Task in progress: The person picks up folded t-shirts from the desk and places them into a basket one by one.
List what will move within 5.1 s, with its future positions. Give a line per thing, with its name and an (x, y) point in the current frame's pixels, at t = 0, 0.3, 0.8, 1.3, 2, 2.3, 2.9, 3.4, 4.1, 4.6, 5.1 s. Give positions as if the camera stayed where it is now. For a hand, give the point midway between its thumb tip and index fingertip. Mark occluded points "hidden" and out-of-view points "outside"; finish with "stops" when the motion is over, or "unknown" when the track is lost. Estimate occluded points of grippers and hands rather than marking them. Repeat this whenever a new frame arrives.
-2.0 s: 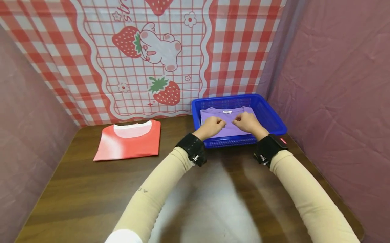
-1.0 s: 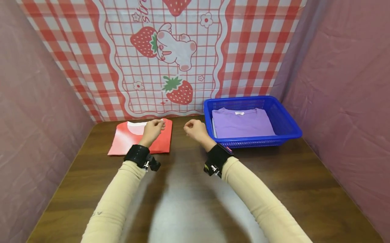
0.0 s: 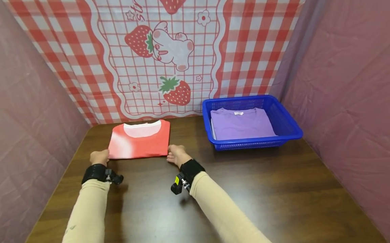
folded red and white t-shirt: (140, 141) (140, 141) (139, 140) (139, 140) (140, 147) (142, 154) (142, 156) (142, 155) (144, 163) (151, 178) (151, 178)
left hand: (111, 152) (114, 151) (117, 152) (113, 154) (116, 160) (115, 167) (117, 169) (117, 164) (118, 167) (123, 180) (126, 178)
right hand: (175, 148) (174, 150) (170, 151) (170, 151) (171, 158) (172, 164) (175, 163) (175, 158) (178, 165) (188, 178) (187, 171)

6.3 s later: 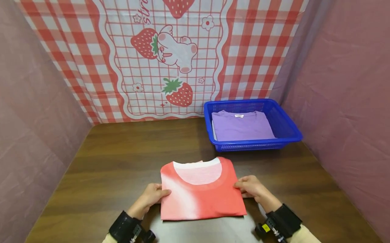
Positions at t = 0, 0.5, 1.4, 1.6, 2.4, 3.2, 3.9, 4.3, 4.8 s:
folded red and white t-shirt: (201, 192) (202, 191) (204, 191) (206, 190) (218, 173) (238, 149) (247, 131) (248, 123) (247, 121)
left hand: (175, 191) (176, 191) (179, 184) (180, 182) (189, 162) (209, 139) (222, 125) (224, 118) (227, 116)
right hand: (236, 186) (232, 186) (234, 180) (236, 178) (252, 161) (272, 138) (276, 121) (277, 112) (277, 109)

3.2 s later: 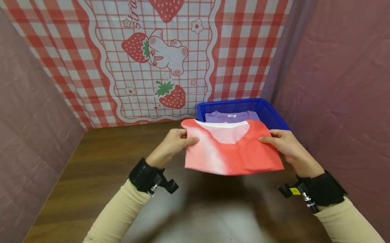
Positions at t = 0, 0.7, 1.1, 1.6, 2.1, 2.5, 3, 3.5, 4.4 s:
folded red and white t-shirt: (230, 148) (239, 130) (240, 122) (240, 120) (237, 122) (236, 126) stops
left hand: (201, 139) (214, 125) (215, 119) (218, 117) (219, 121) stops
right hand: (262, 136) (266, 120) (267, 110) (267, 108) (265, 111) (264, 116) (263, 117) (270, 123) (252, 130)

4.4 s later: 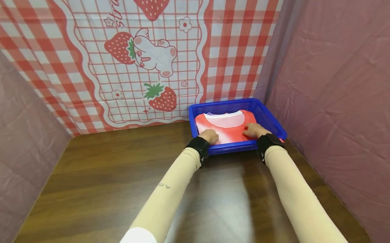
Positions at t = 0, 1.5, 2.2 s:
left hand: (219, 138) (230, 140) (218, 137)
right hand: (246, 131) (237, 138) (235, 135)

